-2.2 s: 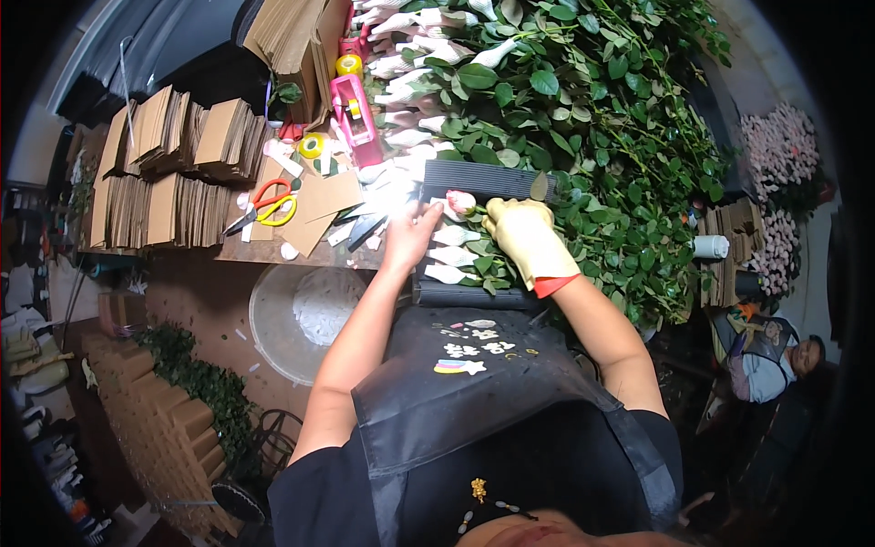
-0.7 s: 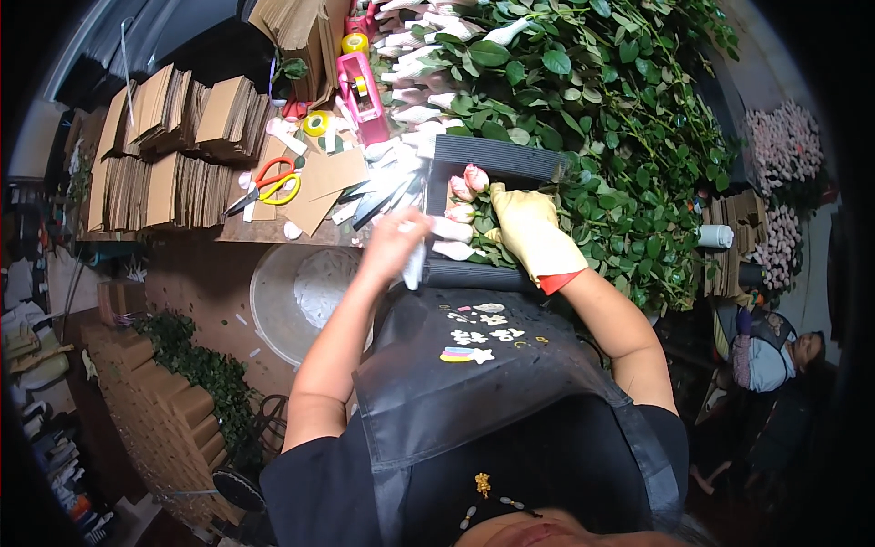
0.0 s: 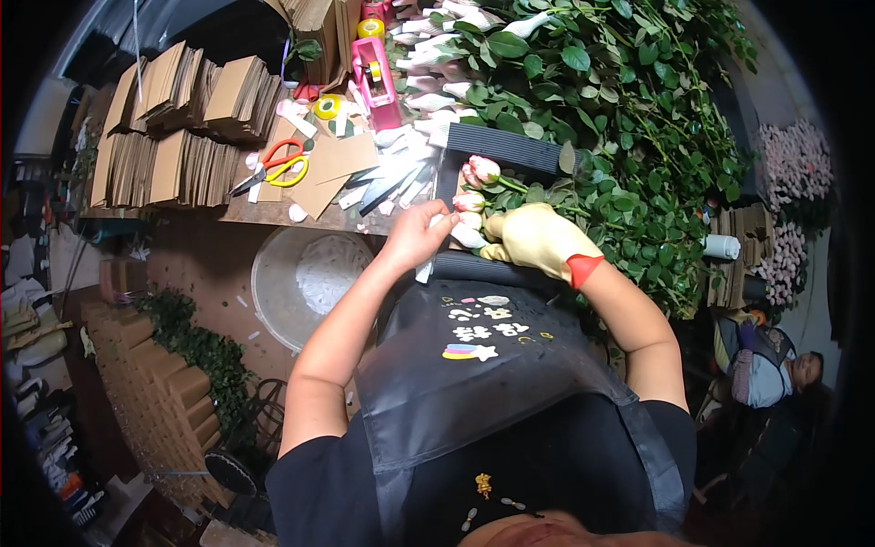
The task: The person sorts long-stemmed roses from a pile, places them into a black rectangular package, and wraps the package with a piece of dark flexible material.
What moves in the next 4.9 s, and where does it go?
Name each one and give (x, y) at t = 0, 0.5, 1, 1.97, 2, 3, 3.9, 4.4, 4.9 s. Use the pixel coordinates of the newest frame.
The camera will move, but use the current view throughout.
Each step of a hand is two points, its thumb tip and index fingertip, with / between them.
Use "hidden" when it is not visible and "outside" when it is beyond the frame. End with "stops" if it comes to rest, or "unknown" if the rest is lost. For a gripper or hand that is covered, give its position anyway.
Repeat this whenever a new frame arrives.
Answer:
pink long-stemmed rose: (484, 170) (484, 170) (484, 170) (484, 170) (484, 170) (497, 162) (482, 188) (489, 168) (472, 174)
white mesh bud sleeve: (424, 268) (406, 268) (420, 276) hidden hidden hidden hidden hidden hidden
white mesh bud sleeve: (443, 222) (415, 257) (426, 269) hidden hidden hidden hidden hidden hidden
left hand: (459, 223)/(446, 229) (422, 213)/(424, 225) (435, 220)/(435, 230) (467, 255)/(459, 190) (468, 254)/(461, 191) (475, 221)/(466, 205) (479, 207)/(471, 186) (477, 204)/(468, 189) (474, 204)/(463, 187)
right hand: (493, 252)/(503, 240) (489, 241)/(497, 240) (493, 242)/(494, 242) (480, 239)/(489, 232) (481, 239)/(489, 232) (518, 187)/(524, 180) (501, 196)/(507, 188) (517, 200)/(516, 178) (495, 191)/(486, 173)

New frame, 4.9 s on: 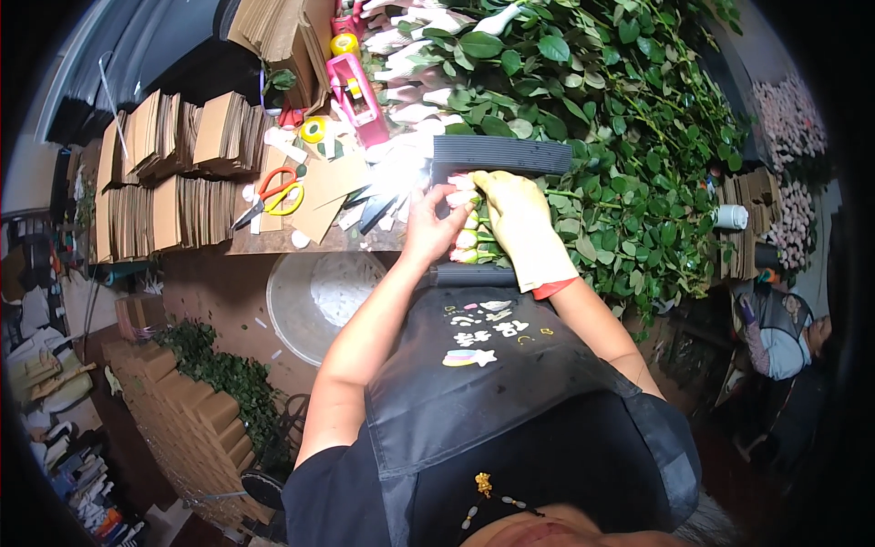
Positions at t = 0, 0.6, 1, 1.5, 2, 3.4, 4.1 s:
brown cardboard divider: (336, 176) (346, 174) (411, 181) (478, 217) (477, 219) hidden hidden
left hand: (470, 210)/(457, 193) (338, 192)/(329, 159) (417, 194)/(390, 166) (469, 231)/(480, 179) (469, 254)/(476, 188) (482, 232)/(480, 223) (454, 236)/(452, 255)
right hand: (489, 194)/(477, 177) (507, 203)/(501, 172) (478, 218)/(476, 192) (491, 203)/(490, 216) (535, 301)/(538, 299) (498, 206)/(490, 200) (510, 218)/(489, 197)

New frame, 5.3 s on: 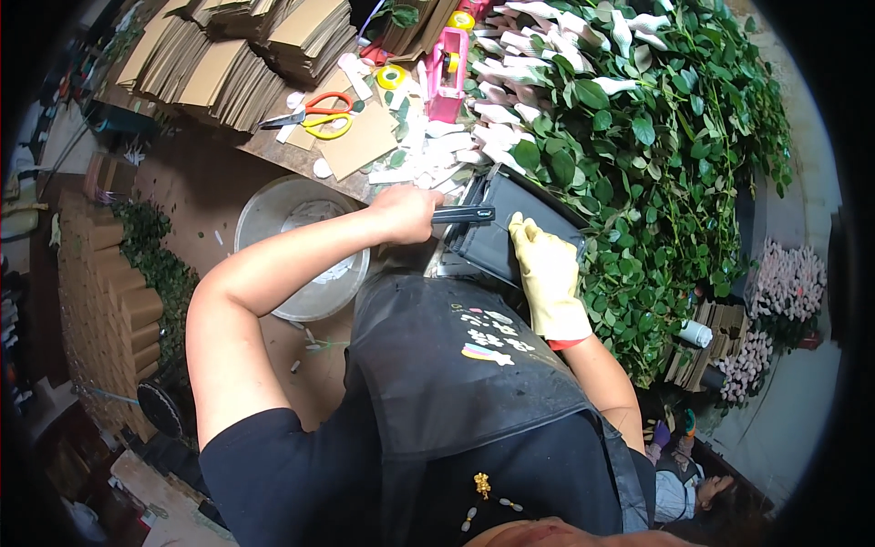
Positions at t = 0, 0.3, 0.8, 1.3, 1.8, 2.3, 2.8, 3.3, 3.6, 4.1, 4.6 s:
black corrugated bouquet wrapper: (514, 228) (512, 226) (513, 223) (515, 227) (516, 226) (530, 234) (530, 234) (530, 234) (522, 239) (511, 236) (513, 238)
black stapler: (458, 215) (424, 232) (439, 238) (465, 168) (471, 172) (514, 285) (567, 297) (549, 286) (615, 290) (570, 298) (564, 293)
left hand: (421, 232)/(431, 210) (404, 227)/(411, 210) (431, 216)/(432, 208) (456, 153)/(470, 145) (454, 159)/(466, 151) (498, 308)/(508, 235) (557, 333)/(586, 257) (546, 266)/(561, 235) (513, 267)/(562, 217) (511, 279)/(546, 228) (519, 278)/(553, 237)
right hand: (524, 239)/(521, 221) (527, 237)/(525, 222) (532, 236)/(526, 214) (527, 236)/(524, 221) (527, 239)/(526, 221) (480, 302)/(520, 226) (530, 326)/(546, 288) (519, 316)/(517, 276) (591, 286)/(590, 274) (557, 320)/(576, 298) (550, 308)/(567, 290)

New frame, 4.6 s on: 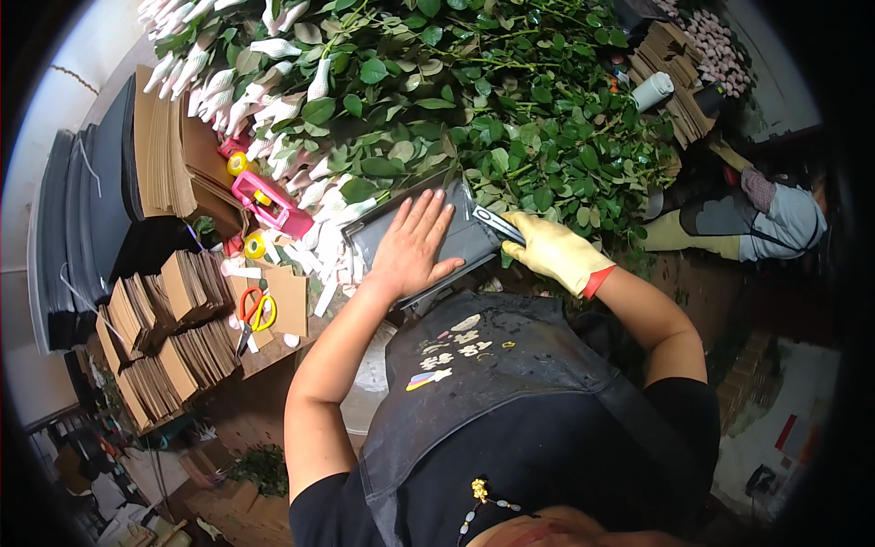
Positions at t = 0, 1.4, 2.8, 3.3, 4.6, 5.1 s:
black corrugated bouquet wrapper: (424, 242) (414, 246) (404, 236) (417, 236) (433, 234) (416, 235)
black stapler: (500, 227) (343, 274) stops
left hand: (461, 260)/(447, 204) (287, 212)/(294, 223) (309, 243)/(325, 248) (303, 223)/(313, 231) (419, 204)/(426, 174) (333, 298)/(330, 292)
right hand: (508, 248)/(508, 217) (471, 252)/(452, 226) (346, 255)/(340, 270) (338, 275)/(352, 291) (508, 280)/(517, 287) (370, 324)/(369, 304)

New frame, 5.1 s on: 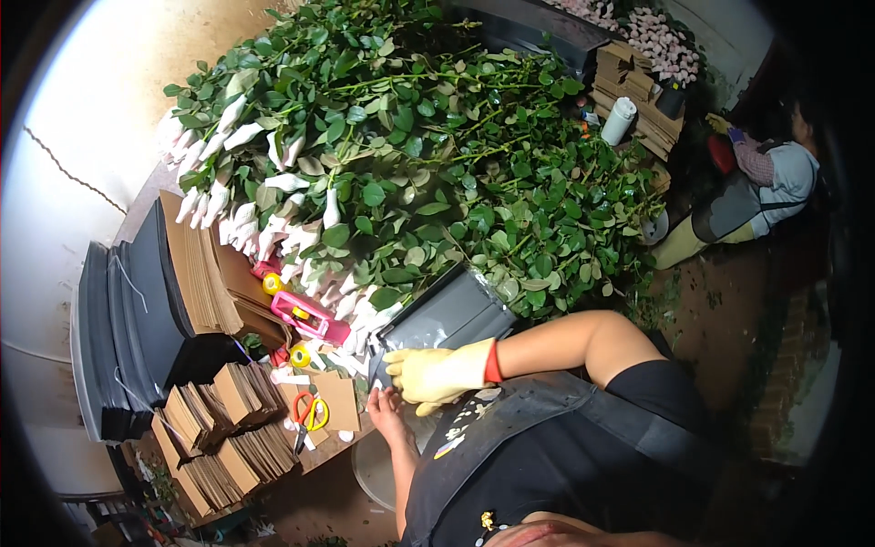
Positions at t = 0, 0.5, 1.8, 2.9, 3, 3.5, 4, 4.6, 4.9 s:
black corrugated bouquet wrapper: (444, 325) (480, 302) (689, 432) (596, 461) (592, 451) (582, 444) (582, 444) hidden hidden
left hand: (380, 393)/(375, 388) (386, 335)/(425, 320) (747, 413)/(746, 412) (497, 446)/(500, 417) (489, 452)/(494, 421) (503, 450)/(504, 420) (545, 430)/(533, 412) (548, 332)/(545, 328) (538, 343)/(531, 344)
right hand: (416, 411)/(412, 393) (425, 414)/(437, 394) (736, 463)/(734, 448) (644, 476)/(632, 479) (634, 464)/(625, 471) (601, 427)/(607, 422) (567, 451)/(565, 446) (628, 183)/(649, 181) (599, 133)/(623, 138)

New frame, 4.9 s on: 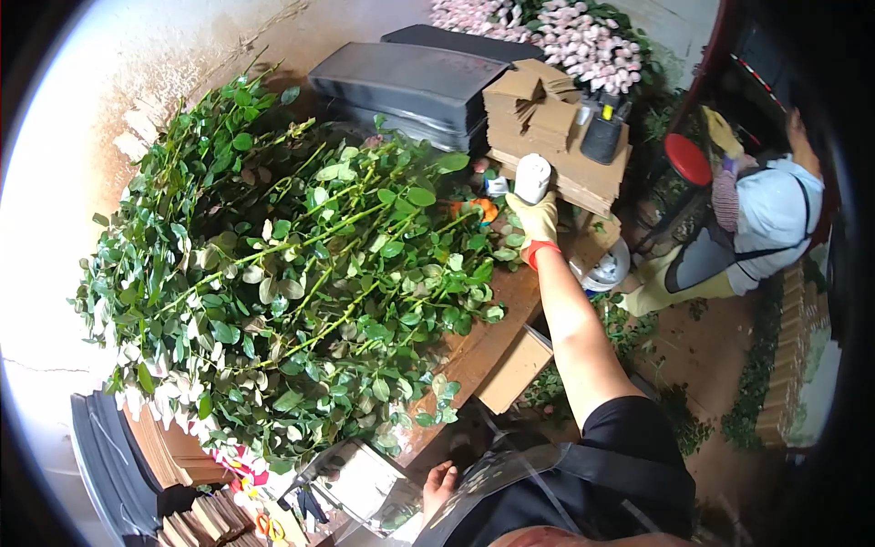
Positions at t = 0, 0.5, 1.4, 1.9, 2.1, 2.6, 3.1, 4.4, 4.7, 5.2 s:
left hand: (453, 468)/(451, 463) (470, 449)/(467, 445) (462, 413)/(463, 403) (482, 402)/(482, 395) (496, 397)/(495, 390) (491, 402)/(490, 395) (465, 437)/(464, 429) (455, 438)/(455, 427) (461, 436)/(462, 429) (460, 427)/(457, 420)

